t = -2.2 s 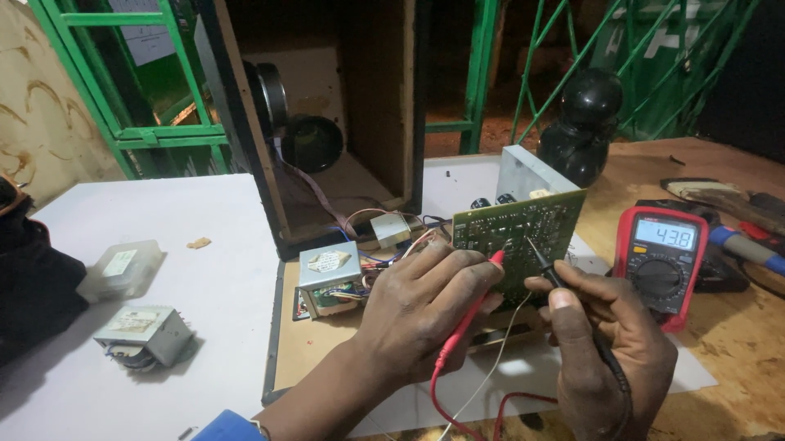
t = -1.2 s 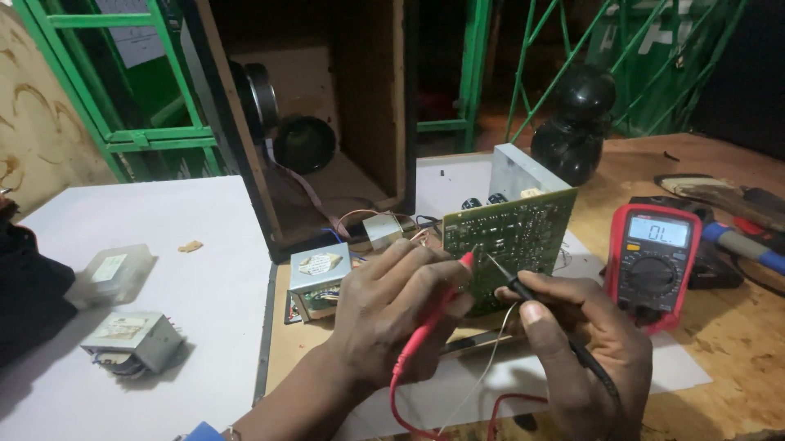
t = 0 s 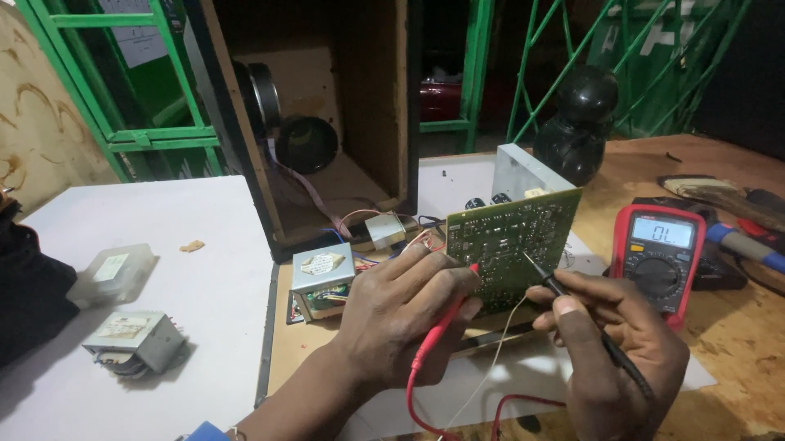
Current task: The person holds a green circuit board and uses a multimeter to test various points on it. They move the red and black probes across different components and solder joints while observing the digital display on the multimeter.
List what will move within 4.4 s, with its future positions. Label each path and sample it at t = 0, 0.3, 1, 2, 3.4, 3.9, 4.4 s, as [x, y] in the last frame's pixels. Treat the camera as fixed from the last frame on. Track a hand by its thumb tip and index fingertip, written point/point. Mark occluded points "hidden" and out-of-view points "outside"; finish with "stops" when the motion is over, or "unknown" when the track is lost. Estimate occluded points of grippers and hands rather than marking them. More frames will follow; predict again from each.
black multimeter probe: [585, 318] [579, 316] [571, 315] [563, 310] stops
right hand: [563, 298]/[559, 275] [561, 297]/[555, 271] [551, 304]/[548, 276] [549, 303]/[542, 267] stops

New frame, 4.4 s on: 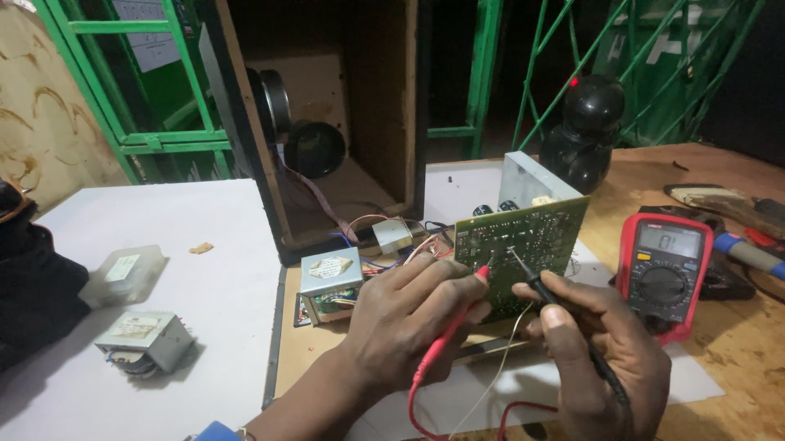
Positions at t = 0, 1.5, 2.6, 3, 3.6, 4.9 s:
red multimeter probe: [450, 328] [464, 306] [464, 306] [464, 306] [464, 306] [472, 311]
black multimeter probe: [564, 316] [563, 307] [563, 306] [561, 306] [562, 305] [579, 302]
left hand: [485, 301]/[481, 292] [489, 300]/[495, 259] [491, 297]/[494, 257] [491, 294]/[496, 256] [489, 294]/[494, 256] [497, 300]/[504, 261]
right hand: [553, 311]/[547, 275] [550, 303]/[550, 267] [554, 305]/[550, 269] [551, 302]/[549, 270] [551, 303]/[549, 269] [569, 296]/[567, 263]

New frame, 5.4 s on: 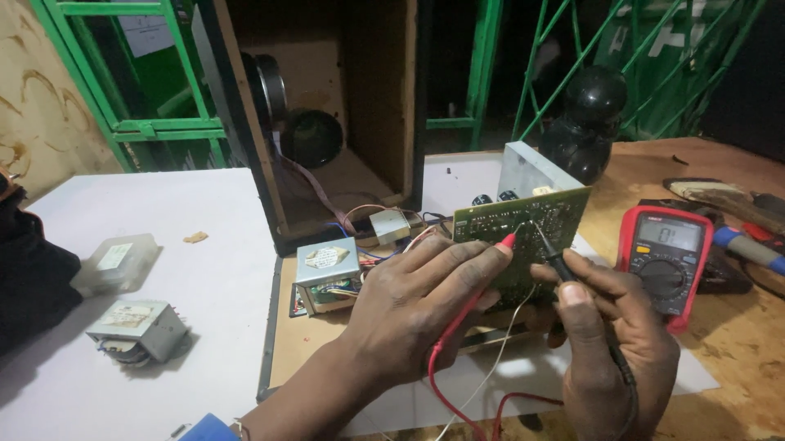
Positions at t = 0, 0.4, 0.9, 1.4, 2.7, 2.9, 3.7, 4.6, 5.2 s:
red multimeter probe: [472, 301] [472, 301] [475, 301] [474, 301] [477, 304] [476, 306] [474, 304] [441, 308] [445, 311]
black multimeter probe: [579, 293] [581, 292] [581, 292] [584, 292] [579, 292] [577, 297] [579, 293] [578, 316] [573, 317]
left hand: [499, 290]/[504, 251] [501, 290]/[506, 250] [501, 290]/[507, 250] [501, 289]/[507, 250] [505, 292]/[510, 254] [505, 294]/[511, 257] [494, 305]/[505, 259] [461, 294]/[472, 280] [466, 299]/[477, 280]
right hand: [568, 289]/[566, 255] [568, 287]/[566, 256] [570, 290]/[568, 256] [571, 288]/[572, 253] [563, 292]/[572, 260] [556, 294]/[571, 260] [554, 286]/[574, 256] [553, 299]/[549, 273] [549, 298]/[545, 274]

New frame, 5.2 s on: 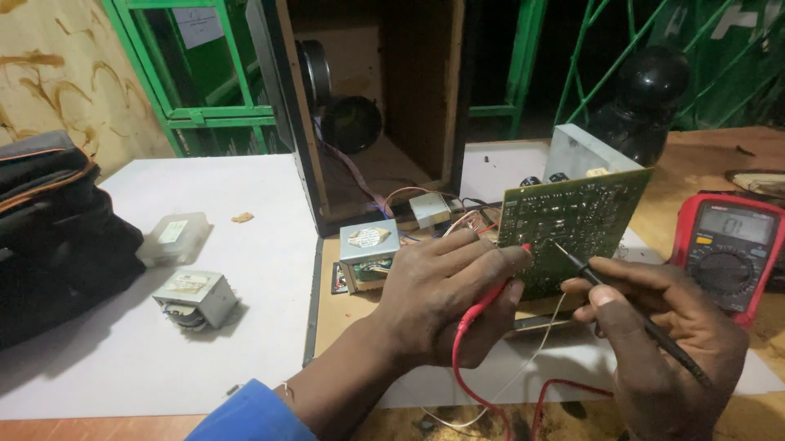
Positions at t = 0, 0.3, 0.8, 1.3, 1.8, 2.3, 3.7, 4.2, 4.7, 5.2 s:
red multimeter probe: [493, 292] [494, 292] [493, 292] [495, 294] [494, 294] [495, 294] [485, 310] [483, 301] [479, 306] [471, 318]
black multimeter probe: [626, 306] [617, 307] [611, 307] [633, 308] [672, 276] [667, 275] [668, 265] stops
left hand: [515, 279]/[527, 262] [517, 281]/[529, 263] [519, 281]/[532, 260] [519, 278]/[530, 262] [519, 280]/[529, 262] [519, 281]/[528, 264] [504, 301]/[501, 305] [503, 290]/[503, 295] [500, 298]/[492, 306] [495, 309]/[486, 319]
right hand: [600, 285]/[596, 262] [589, 285]/[584, 262] [586, 294]/[579, 266] [609, 283]/[608, 265] [660, 282]/[662, 242] [654, 275]/[655, 238] [658, 269]/[656, 232] stops

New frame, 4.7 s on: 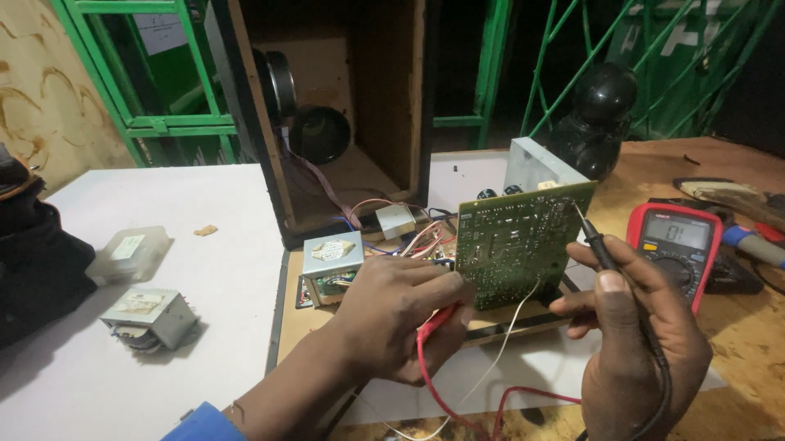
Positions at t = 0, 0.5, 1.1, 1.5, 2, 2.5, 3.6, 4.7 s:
black multimeter probe: [616, 272] [614, 271] [613, 270] [613, 270] [609, 269] [607, 268] [584, 270] [577, 275]
right hand: [606, 276]/[604, 241] [608, 276]/[602, 242] [607, 273]/[601, 243] [608, 275]/[601, 243] [602, 277]/[602, 244] [597, 277]/[603, 244] [577, 279]/[576, 241] [572, 282]/[568, 244]

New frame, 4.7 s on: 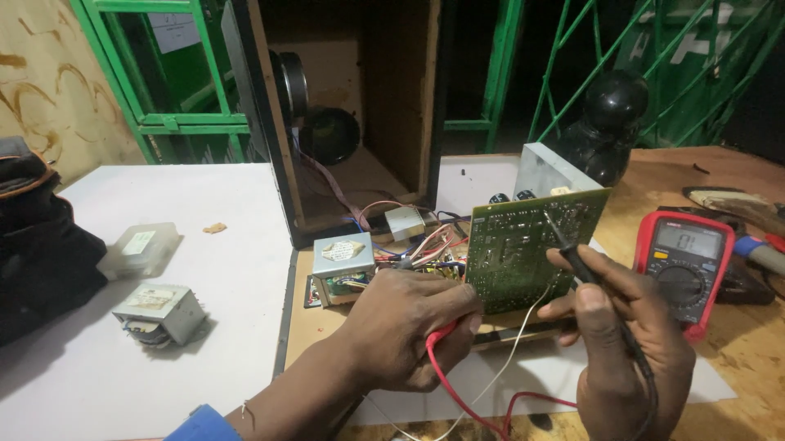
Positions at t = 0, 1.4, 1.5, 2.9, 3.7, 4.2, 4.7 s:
red multimeter probe: [446, 328] [447, 329] [447, 329] [448, 331] [452, 333] [459, 333] [463, 333]
black multimeter probe: [591, 282] [578, 284] [573, 284] [570, 284] [593, 332] [588, 324] [589, 318]
left hand: [468, 320]/[461, 325] [469, 322]/[462, 326] [469, 322]/[461, 325] [471, 322]/[469, 323] [470, 322]/[462, 329] [487, 329]/[474, 330] [496, 331]/[506, 313]
right hand: [587, 289]/[582, 250] [571, 293]/[571, 252] [564, 294]/[562, 250] [560, 290]/[560, 248] [567, 326]/[547, 316] [573, 313]/[552, 310] [585, 304]/[567, 306]

